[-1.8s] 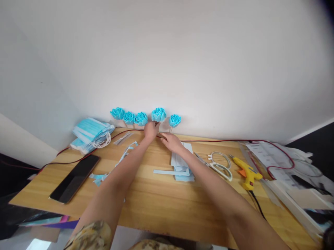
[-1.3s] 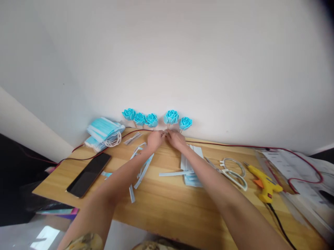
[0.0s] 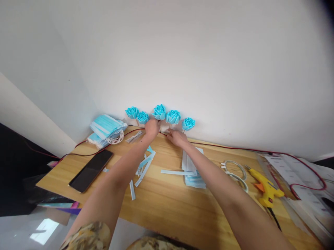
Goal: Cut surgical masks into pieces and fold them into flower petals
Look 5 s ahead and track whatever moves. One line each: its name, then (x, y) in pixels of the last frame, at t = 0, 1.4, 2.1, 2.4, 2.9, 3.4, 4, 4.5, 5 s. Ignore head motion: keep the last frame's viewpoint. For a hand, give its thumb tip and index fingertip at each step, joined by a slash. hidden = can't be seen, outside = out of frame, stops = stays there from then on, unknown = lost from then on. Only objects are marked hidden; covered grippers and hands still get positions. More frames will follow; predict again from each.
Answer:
blue mask flower on a stick: (142, 117) (143, 118) (149, 110) stops
left hand: (162, 120)/(158, 123) (145, 124)/(143, 127) (150, 119)/(149, 122) (150, 120)/(148, 122) (149, 120)/(148, 122) (137, 122)/(134, 121) (137, 115)/(137, 117) stops
right hand: (168, 135)/(168, 130) (164, 133)/(161, 128) (163, 131)/(160, 127) (160, 131)/(158, 126) (152, 129)/(149, 125) stops

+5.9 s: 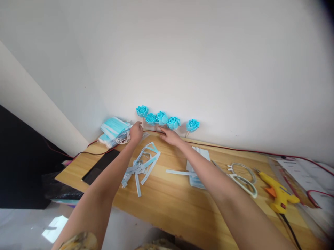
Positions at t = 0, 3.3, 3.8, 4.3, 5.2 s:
blue mask flower on a stick: (161, 118) (170, 121) stops
left hand: (140, 126)/(142, 122) (167, 127)/(166, 118) (158, 138)/(160, 135) (152, 128)/(151, 126) (151, 128)/(151, 128)
right hand: (161, 136)/(158, 127) outside outside (227, 233)/(218, 226) (221, 227)/(212, 221)

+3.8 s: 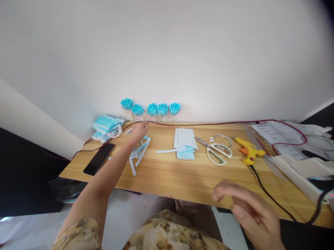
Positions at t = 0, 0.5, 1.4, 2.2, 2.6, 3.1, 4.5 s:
blue mask flower on a stick: (127, 103) (127, 103) (127, 103) (131, 104) (132, 106) stops
left hand: (146, 125)/(148, 124) (141, 119)/(141, 118) (140, 119)/(140, 120) (131, 112)/(133, 113) (132, 114)/(134, 114) (132, 117)/(134, 116) (162, 120)/(161, 111)
right hand: (229, 203)/(218, 193) (203, 183)/(198, 181) (200, 182)/(195, 180) stops

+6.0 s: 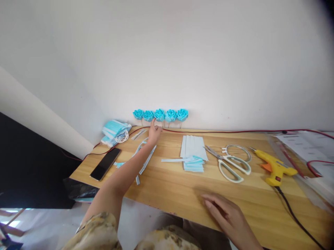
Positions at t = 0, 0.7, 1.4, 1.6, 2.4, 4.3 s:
right hand: (207, 202)/(201, 199) (206, 202)/(201, 199) (205, 201)/(201, 198) (205, 200)/(200, 196) (206, 201)/(199, 197) (194, 142)/(192, 142)

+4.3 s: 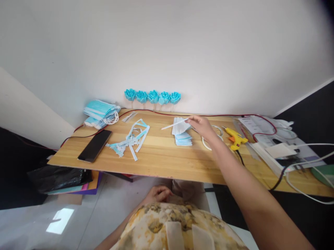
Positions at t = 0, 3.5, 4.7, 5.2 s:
flat trimmed mask sheet with a dangling strip: (181, 126) (171, 157) stops
right hand: (187, 121)/(185, 121) (210, 161)/(203, 159) (192, 138)/(188, 137) (185, 142)/(188, 140)

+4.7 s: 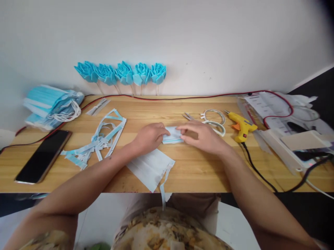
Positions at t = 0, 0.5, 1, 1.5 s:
stack of small blue mask pieces: (173, 135) (173, 135) (168, 125) (167, 125)
left hand: (160, 133)/(170, 134) (167, 140)/(169, 138) (167, 131)/(168, 118) (165, 131)/(163, 111)
right hand: (184, 133)/(177, 131) (175, 136)/(179, 133) (174, 127)/(165, 114) (169, 132)/(167, 110)

